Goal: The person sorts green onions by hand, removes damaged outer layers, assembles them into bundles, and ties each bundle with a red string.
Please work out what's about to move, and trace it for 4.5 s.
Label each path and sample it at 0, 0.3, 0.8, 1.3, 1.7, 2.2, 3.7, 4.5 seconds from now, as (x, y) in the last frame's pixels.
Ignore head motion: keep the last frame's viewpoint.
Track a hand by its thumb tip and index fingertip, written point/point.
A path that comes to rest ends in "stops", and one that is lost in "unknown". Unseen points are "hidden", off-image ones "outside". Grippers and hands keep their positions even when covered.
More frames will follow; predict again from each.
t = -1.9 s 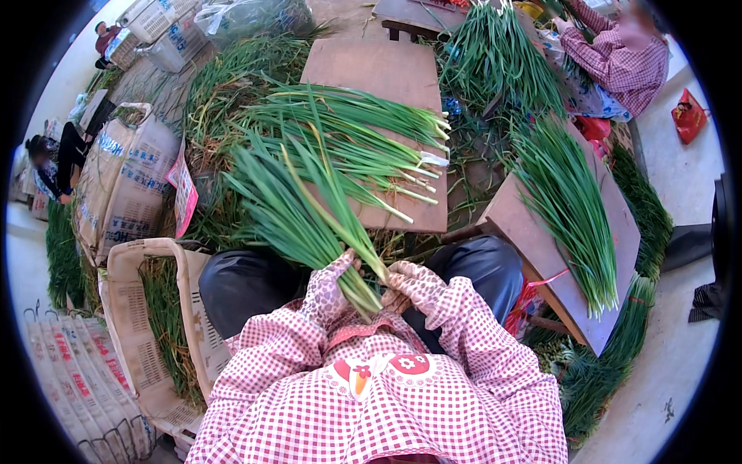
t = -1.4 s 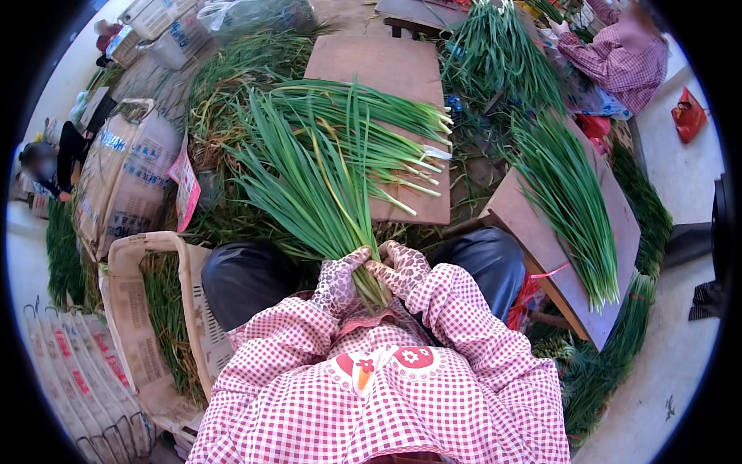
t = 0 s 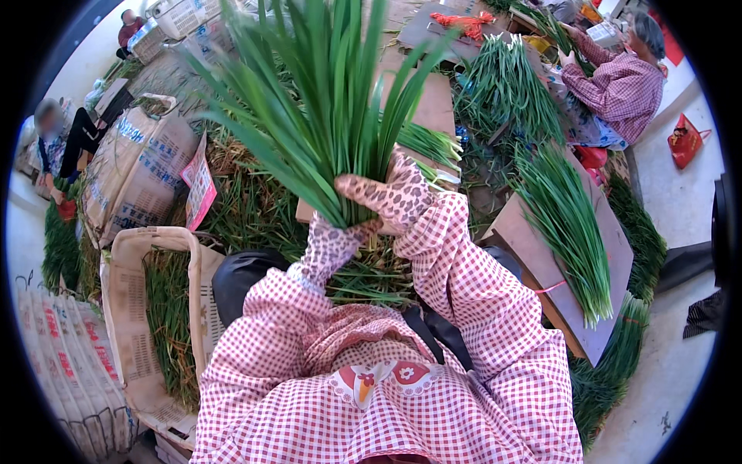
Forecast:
handful of green onions: (330, 145) (356, 115) (361, 160) (337, 184) (345, 196) (314, 157) hidden hidden
large bundle of green onions: (565, 226) (565, 226) (565, 226) (565, 226) (565, 226) (565, 226) hidden (522, 225)
left hand: (372, 228)/(358, 203) (387, 186)/(380, 171) (385, 199)/(398, 192) (391, 237)/(389, 201) (397, 237)/(397, 219) (380, 220)/(380, 195) (534, 162)/(542, 158) (569, 295)/(597, 270)
right hand: (342, 183)/(348, 146) (371, 147)/(373, 135) (371, 168)/(384, 145) (416, 253)/(410, 246) (415, 272)/(415, 262) (446, 276)/(459, 255) unknown

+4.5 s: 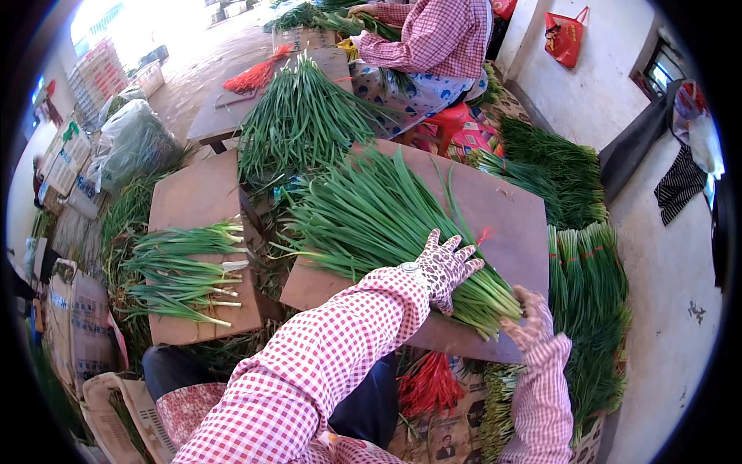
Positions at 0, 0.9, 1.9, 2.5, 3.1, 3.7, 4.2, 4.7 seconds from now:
large bundle of green onions: (400, 238) (399, 242) (404, 232) (397, 233) (390, 237) (376, 249) (381, 246) (384, 242)
red string: (482, 238) (482, 238) (482, 238) (482, 238) (482, 238) (482, 238) (474, 258) (457, 278)
left hand: (445, 311)/(478, 259) (393, 333)/(416, 320) (374, 289)/(374, 286) (440, 319)/(480, 268) (436, 309)/(474, 253) (434, 309)/(457, 257) unknown
right hand: (511, 317)/(520, 285) (453, 318)/(477, 251) (454, 312)/(475, 251) (449, 316)/(473, 260) (447, 314)/(469, 260) (459, 299)/(460, 263) (488, 240)/(493, 237) (455, 289)/(461, 276)

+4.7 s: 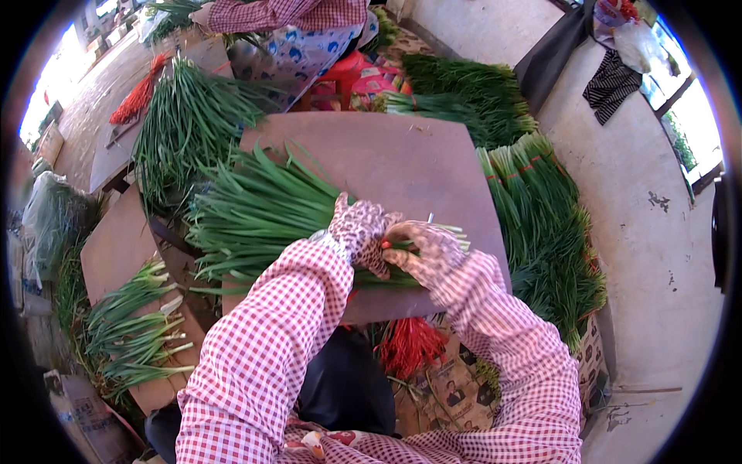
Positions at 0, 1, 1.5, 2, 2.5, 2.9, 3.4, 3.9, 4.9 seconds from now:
red string: (385, 245) (413, 263) (386, 239) (385, 236) (388, 233) (394, 232) (392, 231) (399, 237) (396, 265)
right hand: (388, 253)/(391, 237) (416, 260)/(417, 234) (394, 252)/(407, 221) (400, 237)/(418, 217) (397, 248)/(417, 211) (402, 232)/(415, 209) (399, 243)/(416, 208) (404, 234)/(417, 210) (416, 222)/(408, 226)

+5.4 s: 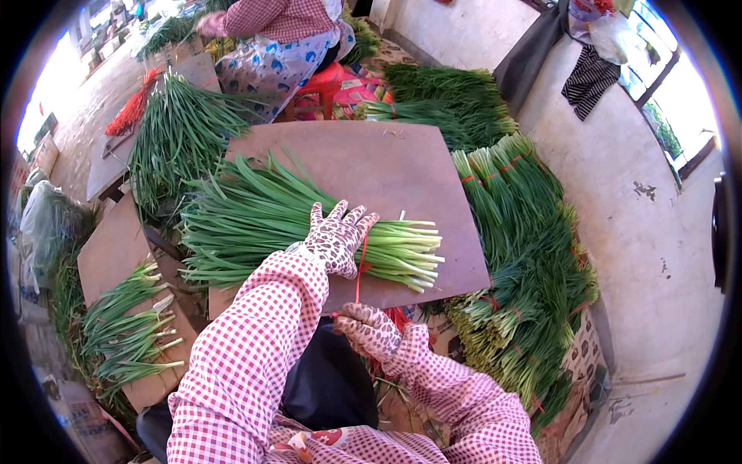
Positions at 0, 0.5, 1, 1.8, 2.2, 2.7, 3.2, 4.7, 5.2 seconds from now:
large bundle of green onions: (296, 226) (296, 211) (314, 244) (322, 132) (291, 233) (283, 241) (280, 234) (509, 283) (509, 283)
red string: (362, 264) (374, 249) (325, 311) hidden hidden (351, 272) hidden (501, 287) (501, 287)
left hand: (349, 272)/(371, 216) (340, 263)/(365, 214) (357, 323)/(341, 304) (322, 215)/(338, 214) (366, 288)/(366, 277) (335, 279)/(348, 226) (343, 249)/(344, 211) (325, 299)/(321, 260) (363, 310)/(373, 287)
right hand: (342, 323)/(336, 324) (358, 263)/(376, 210) (336, 295)/(345, 281) (317, 254)/(323, 203) (336, 261)/(342, 210) (370, 291)/(376, 286) (326, 241)/(318, 241) (426, 372)/(424, 368) (417, 394)/(417, 390)

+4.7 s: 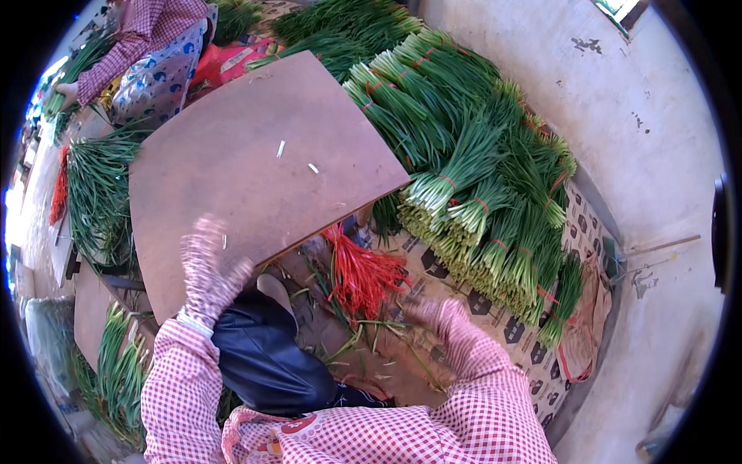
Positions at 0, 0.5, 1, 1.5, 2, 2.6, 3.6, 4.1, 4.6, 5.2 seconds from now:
red string: hidden hidden hidden hidden (341, 240) (247, 198) (201, 210) stops
small bunch of green onions: hidden hidden hidden hidden hidden hidden (150, 392) (157, 407) (147, 392) outside
left hand: (240, 262)/(217, 225) (281, 259)/(282, 231) (280, 260)/(293, 219) (283, 249)/(294, 211) (273, 278)/(264, 247) (203, 397)/(195, 392) (198, 421)/(195, 412) (179, 401)/(179, 393) (164, 387)/(169, 385) (135, 463)/(130, 454)
right hand: (405, 301)/(405, 297) (412, 325)/(411, 322) (389, 319)/(391, 317) (396, 346)/(396, 341) (335, 225)/(323, 217) (245, 204)/(235, 170) (179, 366)/(187, 371) (196, 405)/(195, 384) (173, 378)/(177, 369) (174, 369)/(176, 356)

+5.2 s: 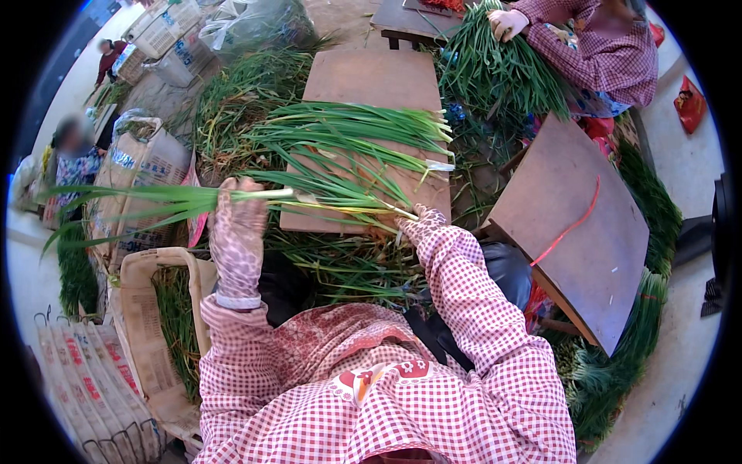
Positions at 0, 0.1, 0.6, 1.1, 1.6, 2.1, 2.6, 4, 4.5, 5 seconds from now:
small bunch of green onions: (191, 200) (219, 197) (300, 214) (338, 198) (271, 205) (322, 214) (319, 216) (307, 205) (238, 233) (290, 254)
single green onion: hidden hidden (367, 193) (363, 181) (377, 159) (333, 211) (330, 212) hidden hidden hidden
single green onion: hidden hidden hidden hidden hidden hidden hidden (408, 162) outside (348, 155)
left hand: (232, 195)/(241, 182) (246, 198)/(256, 187) (307, 215)/(316, 205) (368, 207)/(375, 199) (322, 212)/(320, 196) (357, 225)/(357, 233) (354, 227)/(355, 234) (336, 194)/(338, 183) (293, 231)/(289, 212) (338, 255)/(341, 247)
right hand: (397, 222)/(404, 217) (402, 227)/(409, 217) (368, 281)/(369, 263) (410, 215)/(414, 206) (455, 168)/(456, 158) (398, 276)/(398, 268) (369, 232)/(369, 234) (474, 81)/(484, 82) outside (394, 177)/(390, 193)

